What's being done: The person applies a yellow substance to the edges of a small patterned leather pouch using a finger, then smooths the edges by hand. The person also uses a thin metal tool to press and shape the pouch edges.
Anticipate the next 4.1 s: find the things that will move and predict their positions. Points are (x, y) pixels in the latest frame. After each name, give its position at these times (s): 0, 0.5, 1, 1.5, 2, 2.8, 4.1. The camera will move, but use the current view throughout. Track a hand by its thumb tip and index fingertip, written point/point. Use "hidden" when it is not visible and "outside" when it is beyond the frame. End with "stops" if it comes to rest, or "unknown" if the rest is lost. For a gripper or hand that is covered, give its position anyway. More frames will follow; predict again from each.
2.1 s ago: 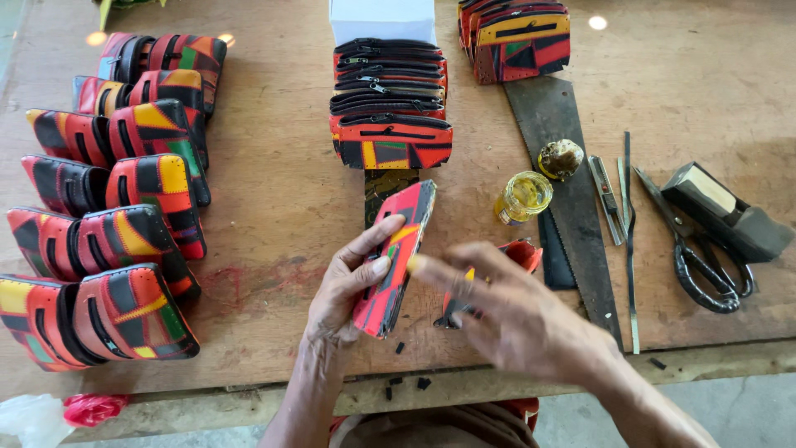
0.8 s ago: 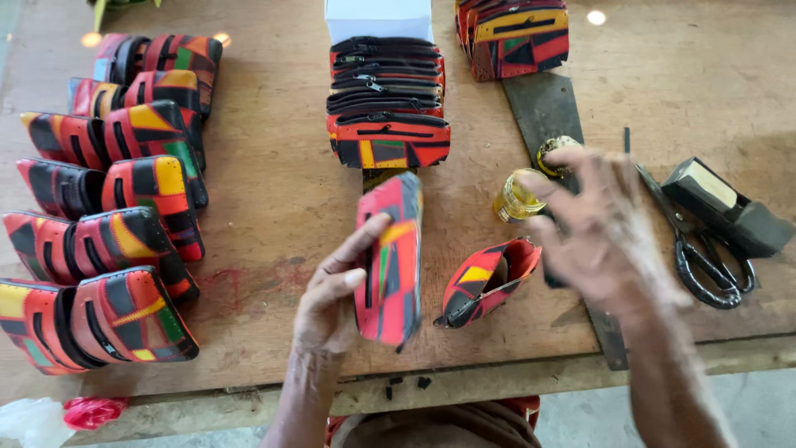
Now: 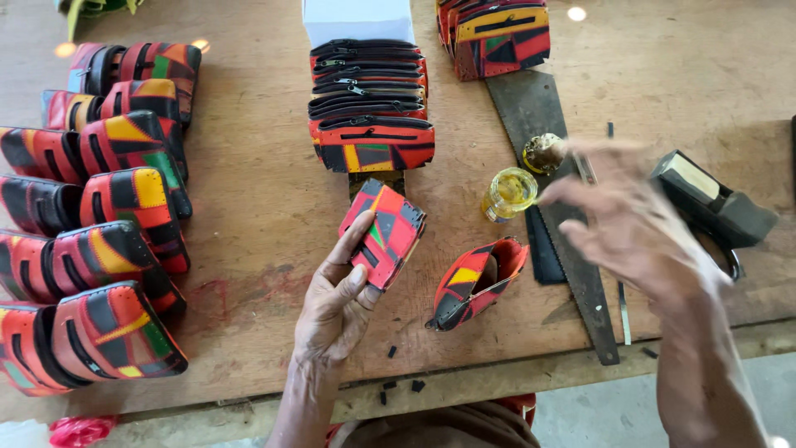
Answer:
pink patchwork leather pouch with green patch: (383, 233) (394, 234) (386, 228) (388, 229) (384, 168) (380, 160) (380, 160)
small jar of yellow glue: (507, 195) (507, 195) (507, 195) (507, 195) (507, 195) (507, 195) (390, 318)
glue-crusted yellow jar lid: (544, 153) (544, 153) (544, 153) (544, 153) (544, 153) (551, 147) (435, 306)
left hand: (362, 270)/(367, 219) (376, 270)/(378, 219) (375, 259)/(366, 214) (384, 267)/(370, 215) (338, 172)/(360, 136) (447, 187)/(455, 156) (419, 361)/(439, 282)
right hand: (564, 224)/(551, 191) (459, 317)/(445, 222) (466, 288)/(416, 260) (464, 247)/(435, 207) (565, 242)/(610, 167) (542, 163)/(568, 95) (447, 336)/(457, 221)

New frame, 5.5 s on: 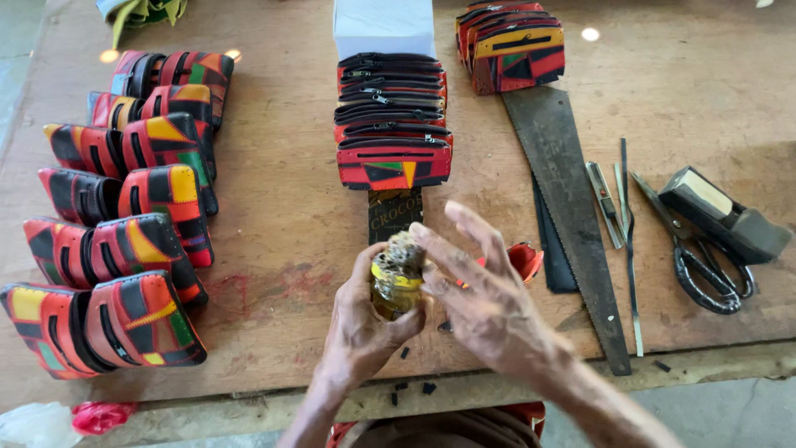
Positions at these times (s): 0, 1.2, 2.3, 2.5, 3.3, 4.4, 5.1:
small jar of yellow glue: (394, 291) (407, 287) (414, 363) (414, 349) (414, 301) (409, 309) (528, 153)
glue-crusted yellow jar lid: (402, 258) (426, 258) (421, 338) (421, 306) (423, 268) (433, 273) (553, 136)
left hand: (424, 302)/(398, 246) (449, 309)/(419, 246) (415, 391)/(439, 301) (418, 361)/(434, 284) (451, 318)/(406, 262) (463, 317)/(391, 270) (515, 313)/(477, 224)
right hand: (446, 284)/(420, 274) (433, 296)/(417, 270) (487, 317)/(480, 208) (443, 344)/(436, 275) (458, 341)/(420, 305) (441, 317)/(445, 296) (523, 158)/(597, 91)

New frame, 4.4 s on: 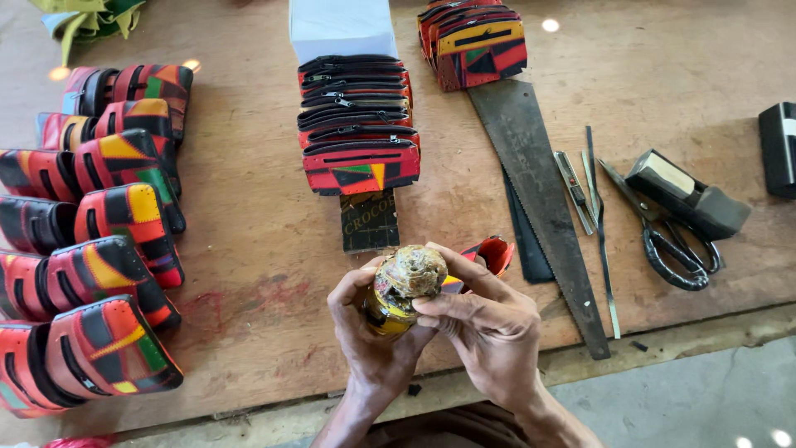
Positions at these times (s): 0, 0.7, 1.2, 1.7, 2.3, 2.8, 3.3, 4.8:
red patchwork leather pouch with yellow patch: (485, 261) (485, 261) (453, 268) (445, 287) (446, 280) (449, 274) (426, 281) (402, 275)
small jar of yellow glue: (391, 311) (501, 147) (459, 121) stops
glue-crusted yellow jar lid: (410, 275) (524, 130) (467, 95) stops
left hand: (444, 317)/(367, 274) (496, 309)/(452, 222) (451, 311)/(437, 263) (446, 339)/(397, 270) (398, 297)/(408, 280) (409, 308)/(408, 298) (439, 335)/(414, 290) (412, 319)/(400, 286)
right hand: (421, 320)/(422, 299) (497, 150)/(566, 78) (446, 134)/(491, 65) (491, 253)/(488, 227) (485, 245)/(481, 239) (499, 251)/(498, 248) (445, 326)/(454, 294) (432, 316)/(447, 307)

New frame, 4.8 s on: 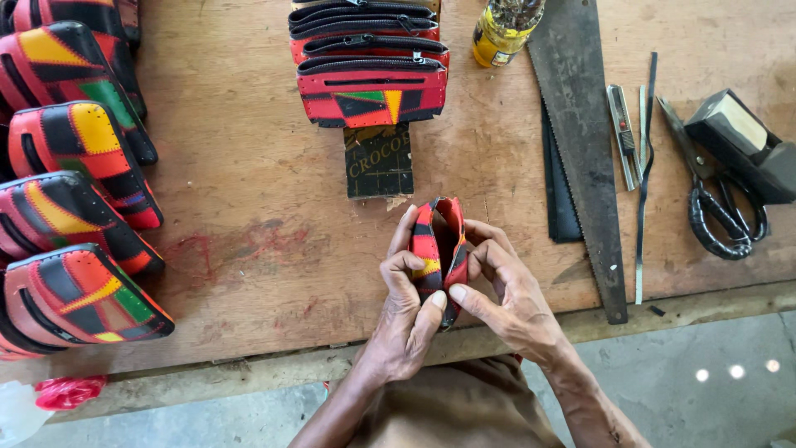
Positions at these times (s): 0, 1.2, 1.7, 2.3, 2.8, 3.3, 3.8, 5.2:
red patchwork leather pouch with yellow patch: (439, 258) (441, 264) (440, 265) (439, 268) (443, 284) (447, 289) (447, 293) (444, 304)
left hand: (432, 292)/(421, 256) (434, 292)/(409, 223) (431, 291)/(423, 249) (442, 284)/(411, 219) (444, 297)/(422, 223) (447, 293)/(423, 220) (437, 293)/(428, 221) (442, 296)/(439, 263)
right hand: (456, 292)/(474, 282) (461, 281)/(479, 284) (457, 281)/(470, 282) (454, 269)/(455, 255) (457, 285)/(469, 277) (459, 273)/(472, 274) (455, 275)/(463, 257) (452, 272)/(469, 267)

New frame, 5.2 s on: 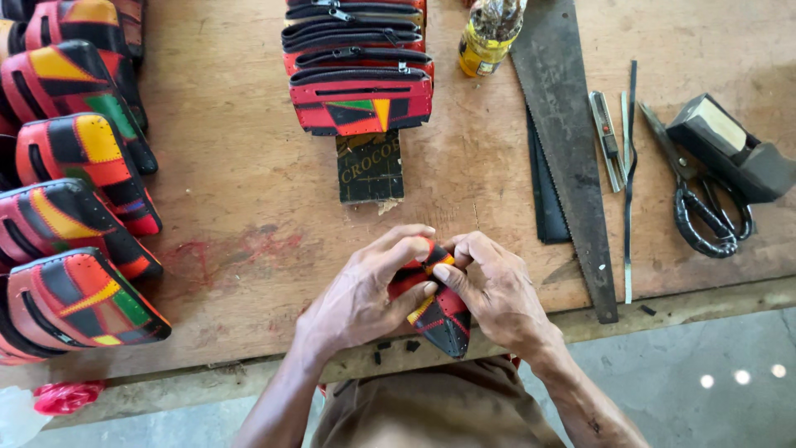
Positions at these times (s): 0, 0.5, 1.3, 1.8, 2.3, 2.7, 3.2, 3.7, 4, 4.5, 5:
red patchwork leather pouch with yellow patch: (434, 299) (437, 296) (435, 297) (437, 298) (434, 296) (433, 301) (433, 300) (432, 308) (435, 342) (433, 377) (436, 369)
left hand: (432, 290)/(428, 258) (437, 292)/(421, 268) (414, 279)/(402, 216) (419, 277)/(410, 263) (422, 265)/(405, 253) (412, 259)/(411, 245) (415, 253)/(419, 224) (420, 258)/(419, 227) (421, 294)/(421, 262) (422, 325)/(422, 301) (422, 319)/(427, 300)
right hand: (442, 268)/(458, 263) (442, 265)/(462, 261) (442, 263)/(456, 259) (442, 268)/(465, 267) (441, 268)/(451, 243) (435, 271)/(450, 249) (437, 268)/(448, 250) (442, 261)/(444, 247) (441, 292)/(450, 283) (439, 329)/(439, 317) (450, 317)/(444, 313)

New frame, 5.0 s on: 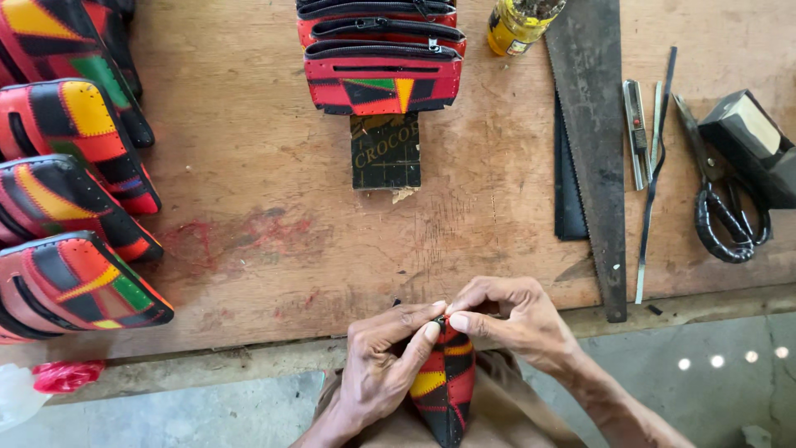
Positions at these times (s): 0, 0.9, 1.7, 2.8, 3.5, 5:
red patchwork leather pouch with yellow patch: (444, 377) (442, 379) (446, 305) (431, 232) (464, 236) (473, 245)
left hand: (432, 326)/(438, 305) (436, 328)/(441, 300) (456, 325)/(420, 224) (436, 250)/(413, 198) (441, 278)/(431, 234) (461, 287)/(440, 244)
right hand: (461, 322)/(453, 317) (453, 321)/(459, 318) (471, 273)/(479, 266) (457, 313)/(488, 214) (455, 298)/(461, 239) (485, 287)/(476, 262)

